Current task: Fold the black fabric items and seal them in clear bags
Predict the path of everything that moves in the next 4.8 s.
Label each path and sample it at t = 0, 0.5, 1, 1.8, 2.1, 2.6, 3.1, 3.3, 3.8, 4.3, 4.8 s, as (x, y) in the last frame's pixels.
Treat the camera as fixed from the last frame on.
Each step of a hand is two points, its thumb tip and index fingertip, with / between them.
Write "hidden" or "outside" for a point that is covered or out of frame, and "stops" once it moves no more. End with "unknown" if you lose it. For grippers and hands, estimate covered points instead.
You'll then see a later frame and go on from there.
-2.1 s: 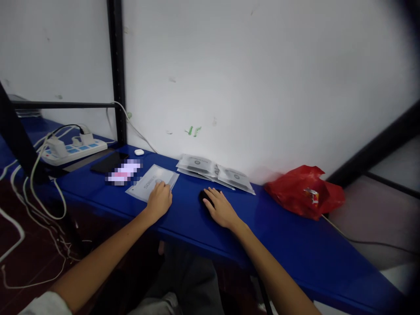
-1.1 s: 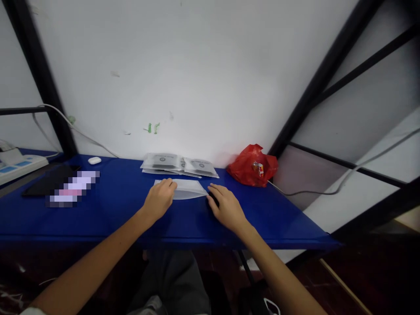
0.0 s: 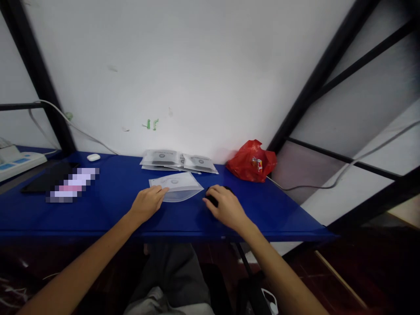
folded black fabric piece: (217, 199) (216, 198) (214, 195) (208, 190) (187, 203) (185, 202) (183, 198) (183, 197) (182, 198) (181, 197) (183, 193)
left hand: (161, 194)/(168, 189) (160, 194)/(166, 189) (163, 193)/(165, 193) (154, 188)/(158, 188) (163, 187)/(163, 191) (174, 189)/(176, 193) (181, 196)/(186, 199) (175, 198)/(180, 197) (163, 198)/(167, 198) (168, 207)/(177, 200) (164, 204)/(165, 196)
right hand: (205, 200)/(204, 197) (219, 211)/(214, 192) (222, 204)/(211, 190) (219, 201)/(206, 180) (201, 214)/(181, 194) (199, 213)/(181, 194) unknown

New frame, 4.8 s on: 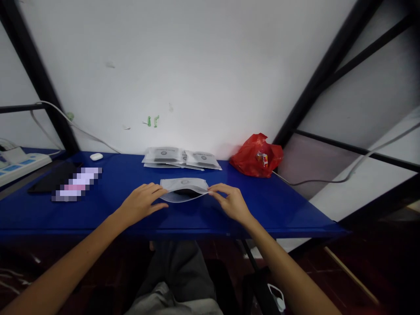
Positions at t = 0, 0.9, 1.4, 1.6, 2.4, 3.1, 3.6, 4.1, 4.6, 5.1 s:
frosted clear zip bag with logo: (184, 188) (185, 190) (182, 189) (182, 189) (179, 188) (177, 189) (169, 196) (164, 196) (143, 196) (114, 185)
left hand: (167, 202)/(168, 193) (167, 191)/(168, 193) (169, 190)/(171, 193) (174, 191)/(178, 194) (163, 188)/(165, 189) (161, 191)/(165, 195) (167, 206)/(169, 206) (183, 201)/(185, 191) (164, 197)/(162, 185) (133, 181)/(131, 174)
right hand: (211, 192)/(208, 194) (193, 193)/(191, 197) (187, 198)/(185, 193) (182, 194)/(177, 191) (198, 192)/(193, 192) (195, 195)/(192, 196) (207, 189)/(200, 184) (207, 190)/(203, 189) stops

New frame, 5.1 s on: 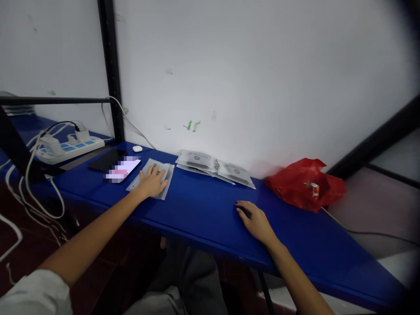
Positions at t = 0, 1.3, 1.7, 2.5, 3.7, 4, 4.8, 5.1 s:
frosted clear zip bag with logo: (152, 179) (165, 159) (165, 160) (172, 159) stops
frosted clear zip bag with logo: (196, 159) (196, 159) (197, 158) (203, 192) (211, 193) (206, 190) (208, 192) (216, 191)
left hand: (167, 179)/(165, 171) (175, 161)/(175, 156) (175, 161)/(175, 156) (200, 182)/(201, 177) (196, 196)/(199, 197) (226, 212)/(226, 213) (203, 198)/(203, 201) (185, 188)/(185, 192)
right hand: (238, 209)/(233, 206) (201, 171)/(201, 168) (197, 170)/(195, 170) (212, 205)/(209, 206) (230, 211)/(228, 213) (227, 211)/(223, 212) (232, 209)/(226, 210) (245, 206)/(238, 206)

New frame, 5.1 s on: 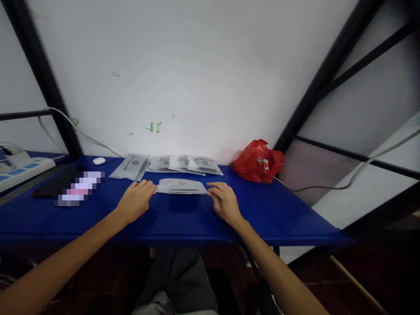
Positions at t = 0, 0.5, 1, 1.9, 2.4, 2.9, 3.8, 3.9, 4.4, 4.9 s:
frosted clear zip bag with logo: (182, 186) (178, 195) (177, 196) (193, 206) (193, 203) (156, 196) (126, 187) stops
black fabric balaclava: hidden hidden hidden (199, 200) (199, 199) (201, 194) (191, 194) (191, 194) (190, 195) (178, 194)
left hand: (152, 191)/(154, 194) (178, 193)/(182, 188) (178, 184)/(175, 185) (164, 188)/(168, 189) (168, 185)/(169, 189) (140, 170)/(143, 175) (161, 183)/(162, 177) (170, 189)/(169, 181) (175, 189)/(179, 181) (193, 203)/(183, 195)
right hand: (210, 193)/(205, 195) (204, 189)/(203, 187) (194, 192)/(194, 188) (198, 191)/(196, 190) (198, 192)/(197, 189) (208, 192)/(206, 187) (212, 187)/(211, 183) (216, 191)/(217, 186) stops

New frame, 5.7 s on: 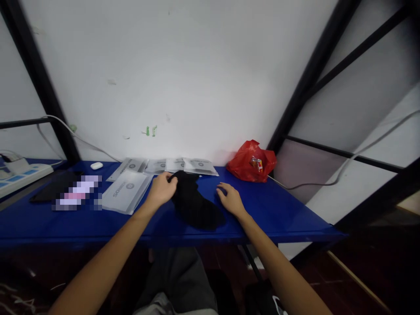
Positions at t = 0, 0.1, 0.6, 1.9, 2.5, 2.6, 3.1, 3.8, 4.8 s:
black fabric balaclava: (194, 203) (191, 205) (186, 197) (189, 186) (188, 192) (189, 192) (189, 203) (187, 199) (187, 199)
left hand: (175, 179)/(174, 179) (165, 179)/(162, 173) (154, 185)/(152, 176) (172, 189)/(166, 192) (166, 196)/(167, 192) (167, 194)/(168, 192) (170, 192)/(170, 193) (168, 190)/(167, 186) (160, 220)/(165, 211)
right hand: (218, 189)/(216, 186) (216, 188)/(213, 187) (217, 201)/(212, 197) (210, 193)/(220, 196) (202, 197)/(202, 194) (203, 197)/(203, 197) (212, 193)/(211, 195) (211, 193)/(212, 189) (208, 223)/(204, 211)

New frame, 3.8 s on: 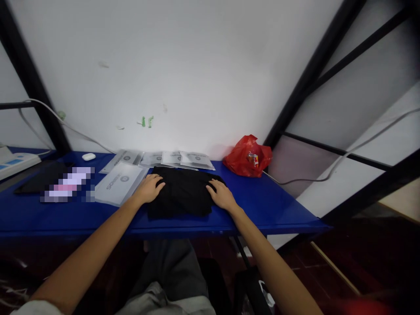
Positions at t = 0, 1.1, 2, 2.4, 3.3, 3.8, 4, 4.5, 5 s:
left hand: (164, 183)/(163, 178) (155, 213)/(161, 203) (157, 185)/(157, 182) (159, 199)/(162, 191) (149, 186)/(150, 190) (157, 190)/(157, 183) (158, 191)/(157, 188) (163, 203)/(157, 203) (140, 173)/(140, 171)
right hand: (207, 187)/(208, 182) (204, 216)/(200, 204) (206, 193)/(210, 197) (201, 207)/(199, 197) (207, 187)/(200, 183) (189, 195)/(191, 185) (202, 190)/(201, 182) (211, 189)/(211, 180) (212, 185)/(212, 178)

